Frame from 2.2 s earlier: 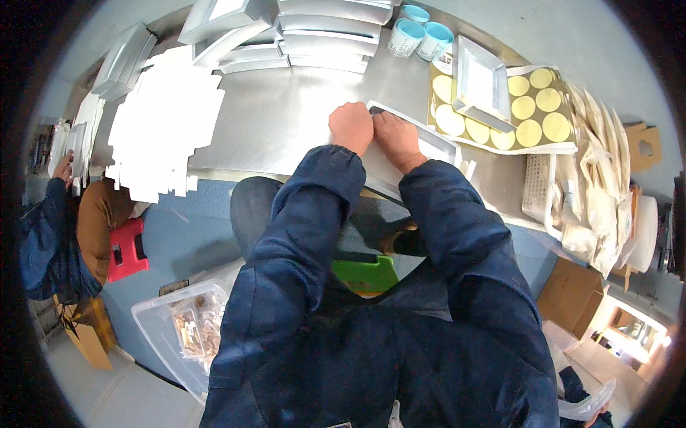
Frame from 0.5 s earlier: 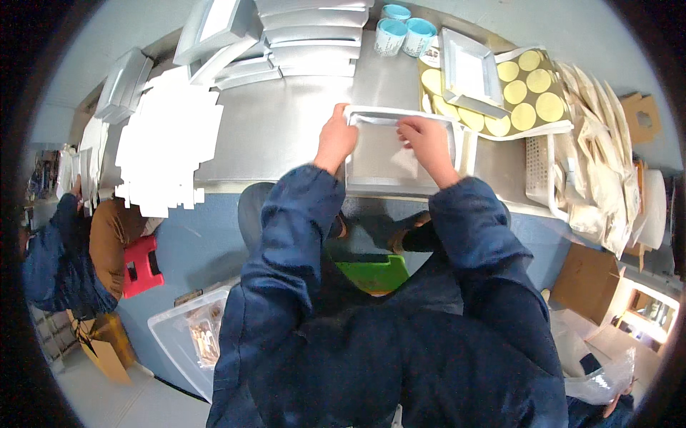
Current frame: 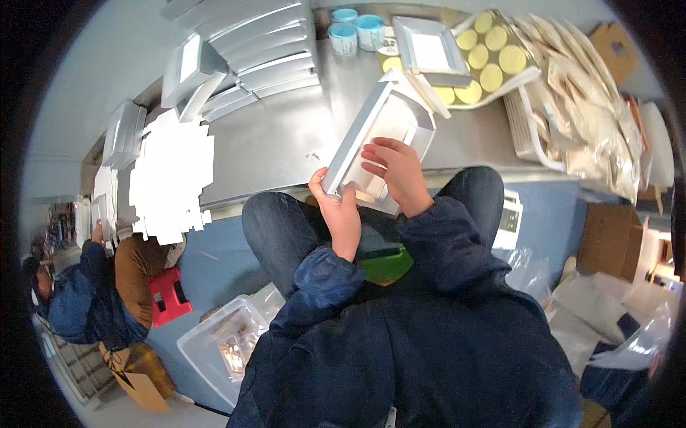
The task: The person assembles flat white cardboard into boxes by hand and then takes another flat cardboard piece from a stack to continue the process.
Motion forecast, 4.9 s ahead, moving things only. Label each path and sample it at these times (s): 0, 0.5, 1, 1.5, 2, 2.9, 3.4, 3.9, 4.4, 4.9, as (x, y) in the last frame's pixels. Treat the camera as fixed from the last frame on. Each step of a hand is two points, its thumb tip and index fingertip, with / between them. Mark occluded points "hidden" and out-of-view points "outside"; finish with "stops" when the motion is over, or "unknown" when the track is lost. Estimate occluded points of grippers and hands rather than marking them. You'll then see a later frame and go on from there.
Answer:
silver-and-white cardboard box: (381, 144) (384, 172) (386, 177) (386, 181) (387, 189) (379, 175) (374, 167) (367, 167) stops
left hand: (350, 187)/(328, 170) (349, 219)/(327, 204) (335, 214)/(330, 208) (344, 223)/(335, 209) (342, 225)/(334, 211) (344, 222)/(339, 207) (349, 194)/(324, 177) (329, 145)/(322, 142) (325, 137)/(317, 125) (328, 138)/(323, 107)
right hand: (375, 145)/(372, 142) (351, 175)/(349, 168) (346, 184)/(348, 186) (343, 204)/(345, 204) (351, 201)/(352, 203) (360, 209)/(366, 198) (406, 152)/(417, 128) (393, 129)/(398, 128) (393, 122)/(399, 98) (389, 124)/(381, 111)

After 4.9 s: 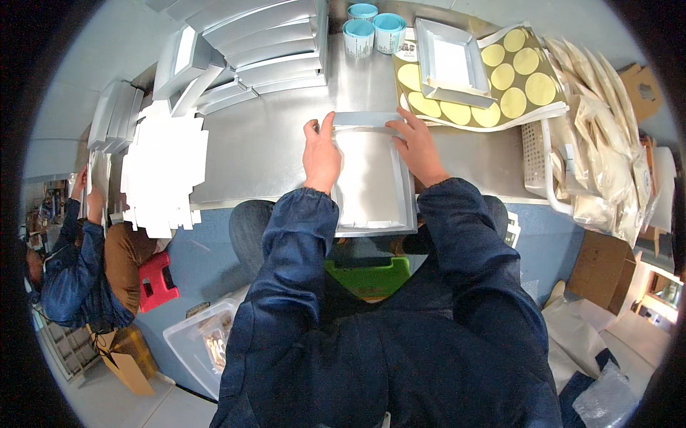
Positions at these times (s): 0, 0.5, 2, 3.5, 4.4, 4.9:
silver-and-white cardboard box: (371, 177) (369, 169) (360, 179) (358, 183) (356, 180) (353, 179)
left hand: (330, 144)/(328, 111) (337, 123)/(338, 110) (330, 151)/(330, 147) (326, 134)/(322, 141) (336, 140)/(332, 142) (333, 132)/(332, 131)
right hand: (398, 138)/(391, 122) (398, 123)/(394, 106) (347, 124)/(346, 122) (349, 125)/(348, 124) (342, 126)/(341, 124) (342, 125)/(342, 127)

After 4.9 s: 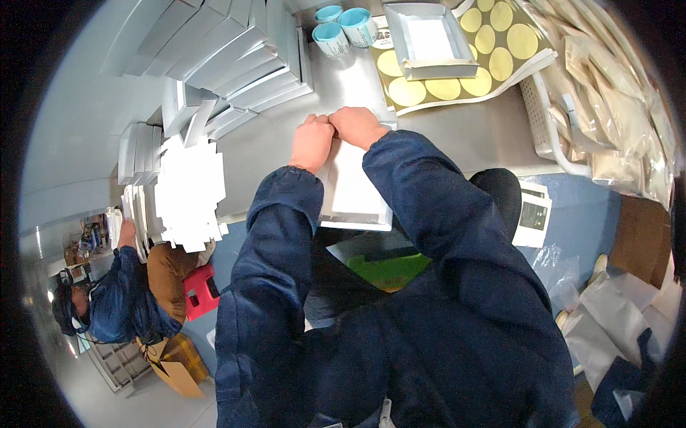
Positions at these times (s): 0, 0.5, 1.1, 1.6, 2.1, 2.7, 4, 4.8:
silver-and-white cardboard box: (357, 174) (359, 188) (368, 189) (376, 187) (399, 175) (401, 171) (401, 168) (399, 180)
left hand: (328, 134)/(327, 133) (305, 142)/(309, 140) (346, 152)/(339, 137) (369, 139)/(366, 135) (363, 133)/(364, 135) (363, 130)/(365, 131) (364, 130)/(366, 130) (363, 149)/(369, 131)
right hand: (337, 126)/(338, 127) (337, 141)/(336, 136) (403, 139)/(412, 130) (390, 165)/(393, 164) (382, 142)/(386, 141) (386, 140)/(391, 137) (386, 135)/(388, 132) (396, 138)/(402, 125)

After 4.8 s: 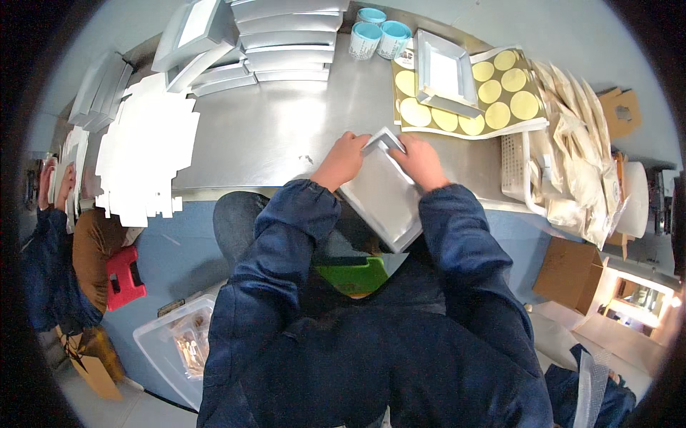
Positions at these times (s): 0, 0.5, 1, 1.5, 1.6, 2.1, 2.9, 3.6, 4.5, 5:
silver-and-white cardboard box: (386, 189) (366, 160) (376, 266) (378, 221) (381, 199) (332, 189) (439, 120) (447, 90) (438, 73) (438, 73)
silver-and-white cardboard box: (446, 74) (446, 74) (446, 74) (446, 74) (446, 74) (440, 70) (602, 82) stops
flat white die-cut cardboard sheet: (146, 149) (146, 149) (146, 149) (146, 149) (146, 149) (146, 149) (146, 149) (146, 149) (128, 184) (316, 187)
left hand: (361, 152)/(368, 136) (328, 135)/(328, 107) (323, 226)/(327, 207) (331, 243)/(313, 207) (324, 228)/(309, 206) (282, 222)/(285, 209) (396, 75)/(393, 84) (373, 120)/(340, 96) (148, 238)/(148, 224) (273, 327)/(280, 293)
right hand: (394, 150)/(401, 140) (412, 154)/(415, 132) (439, 210)/(425, 194) (426, 216)/(416, 212) (409, 208)/(405, 200) (452, 99)/(452, 90) (538, 132)/(556, 114) (480, 123)/(464, 119) (328, 139)/(307, 153) (389, 169)/(376, 156)

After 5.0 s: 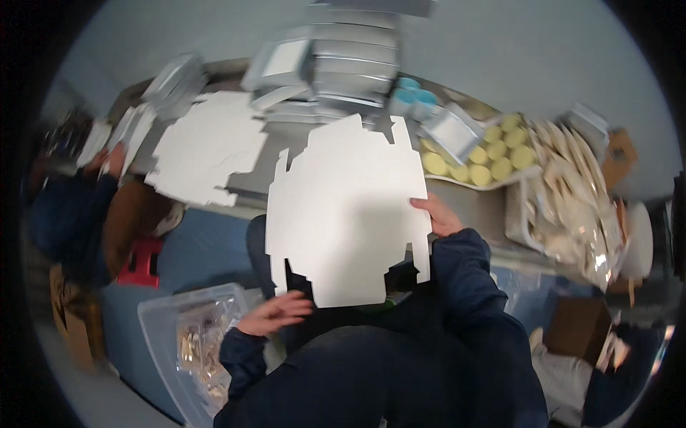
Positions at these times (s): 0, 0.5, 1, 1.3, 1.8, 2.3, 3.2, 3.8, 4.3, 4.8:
flat white die-cut cardboard sheet: (348, 214) (368, 207) (371, 206) (372, 204) (374, 206) (379, 208) stops
left hand: (289, 319)/(302, 294) (315, 210)/(294, 206) (320, 205)/(313, 193) (335, 204)/(331, 188) (328, 207)/(325, 189) (327, 204)/(327, 184) (327, 207)/(329, 190) (345, 210)/(328, 183) (366, 212)/(346, 181) (371, 216)/(340, 184)
right hand: (408, 201)/(399, 193) (426, 207)/(430, 203) (428, 202)/(428, 203) (414, 201)/(418, 198) (415, 203)/(422, 193) (425, 204)/(421, 202) (429, 207)/(429, 206) (429, 203)/(429, 205) (417, 201)/(418, 201) (427, 188)/(413, 191)

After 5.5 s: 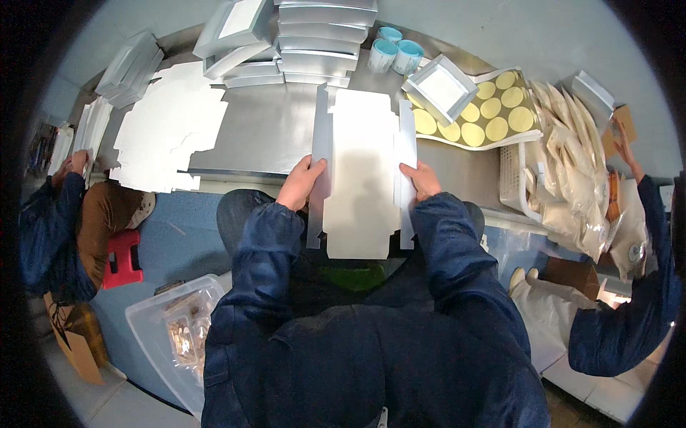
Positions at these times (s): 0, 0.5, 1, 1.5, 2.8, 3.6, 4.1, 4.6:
flat white die-cut cardboard sheet: (362, 172) (358, 172) (348, 172) (343, 178) (346, 186) (340, 175) (352, 171) (353, 168)
left hand: (324, 162)/(323, 158) (333, 156)/(334, 155) (355, 148)/(372, 127) (371, 140)/(382, 144) (377, 154)/(380, 155) (290, 200)/(285, 196) (317, 174)/(296, 164) (337, 181)/(322, 157)
right hand: (400, 164)/(399, 163) (376, 167)/(393, 152) (370, 168)/(391, 149) (378, 188)/(388, 187) (386, 187)/(388, 191) (388, 174)/(394, 168) (389, 173)/(397, 169) (391, 173)/(401, 169)

